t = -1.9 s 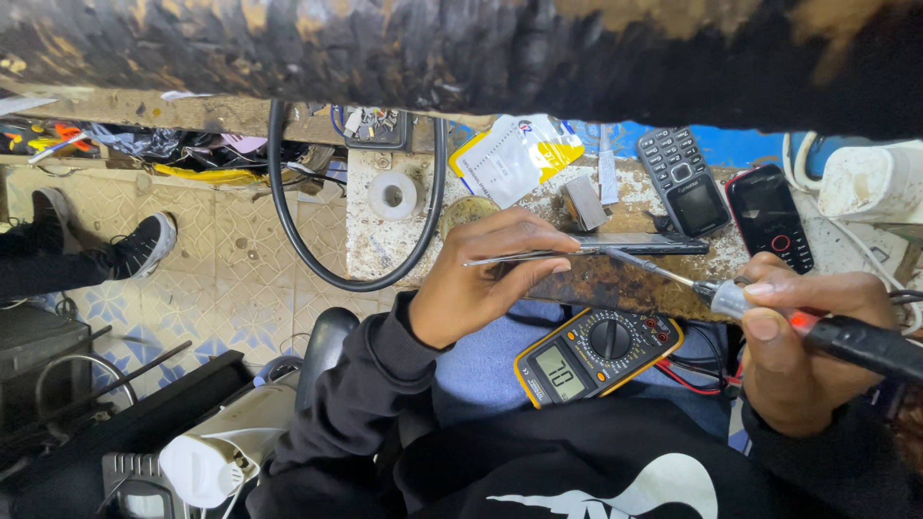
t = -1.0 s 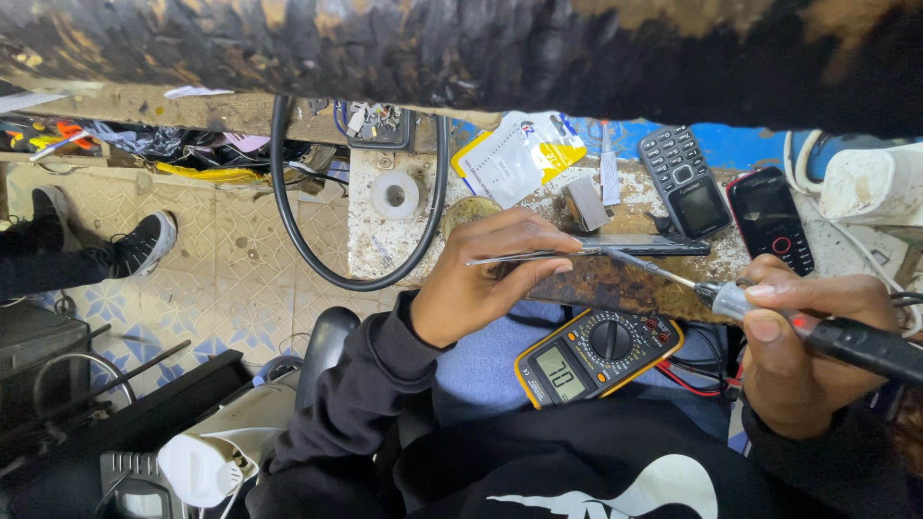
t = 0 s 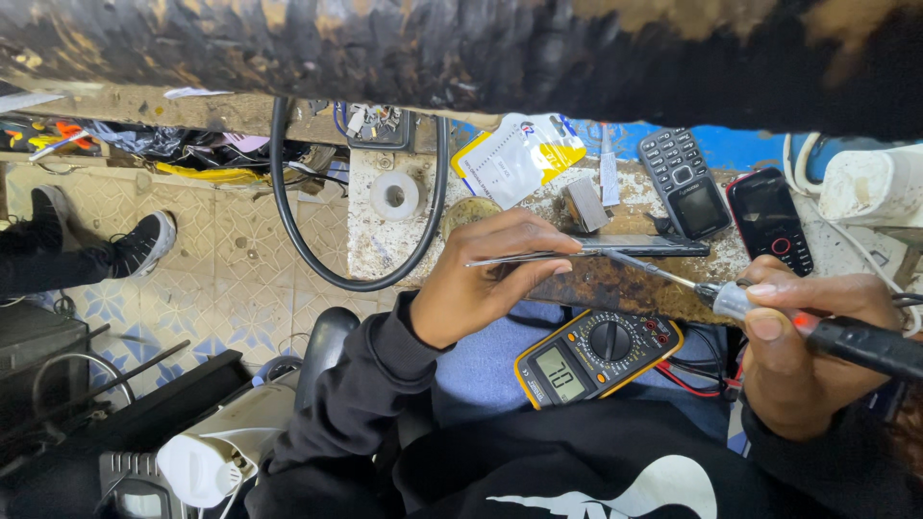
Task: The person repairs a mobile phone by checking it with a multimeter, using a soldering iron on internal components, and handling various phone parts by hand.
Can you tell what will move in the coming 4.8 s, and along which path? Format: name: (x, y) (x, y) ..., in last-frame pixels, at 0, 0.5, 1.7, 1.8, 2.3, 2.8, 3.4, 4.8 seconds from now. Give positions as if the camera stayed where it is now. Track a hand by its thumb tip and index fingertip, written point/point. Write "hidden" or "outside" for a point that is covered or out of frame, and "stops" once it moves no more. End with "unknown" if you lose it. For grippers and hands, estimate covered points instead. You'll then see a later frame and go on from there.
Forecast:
soldering iron with black handle: (783, 321) (785, 321) (783, 323) (784, 322) (784, 283) (673, 187) (533, 159) (634, 183)
thin disassembled smartphone: (590, 249) hidden (589, 251) (589, 251) (587, 252) (574, 265) (565, 270) (566, 270)
right hand: (766, 313)/(775, 303) (766, 316)/(777, 303) (767, 315)/(773, 303) (766, 314)/(773, 303) (766, 286)/(779, 266) (661, 192)/(644, 163) (520, 162)/(505, 159) (607, 202)/(604, 161)

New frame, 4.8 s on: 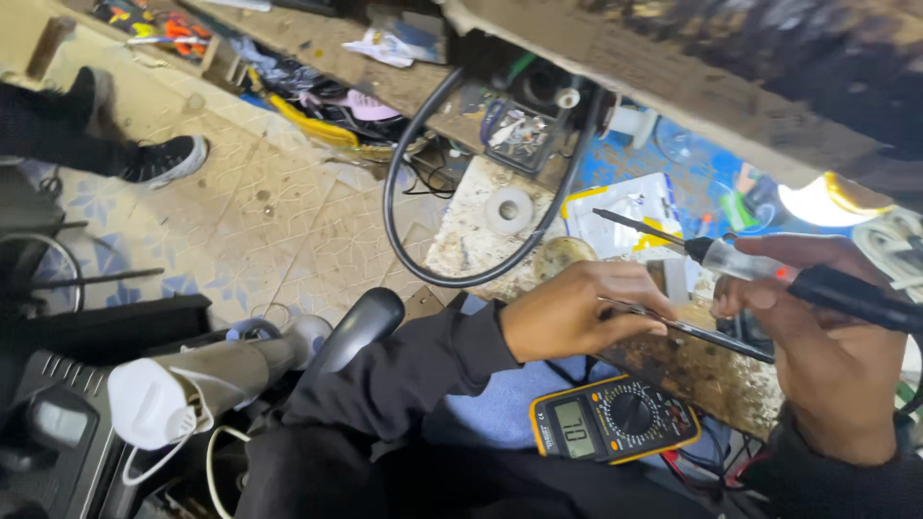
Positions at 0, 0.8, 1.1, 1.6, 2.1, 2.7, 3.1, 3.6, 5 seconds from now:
soldering iron with black handle: (782, 275) (890, 418) (883, 417) (881, 410) (879, 410) (877, 413) (875, 415) stops
thin disassembled smartphone: (684, 327) (706, 315) stops
left hand: (665, 336)/(679, 325) (683, 322)/(699, 315) stops
right hand: (753, 282)/(753, 248) (905, 414)/(885, 414) (890, 410)/(869, 405) (887, 404)/(868, 404) (886, 403)/(868, 401) (881, 404)/(863, 403) (875, 408)/(860, 406) (877, 410)/(865, 408) (874, 416)/(866, 408)

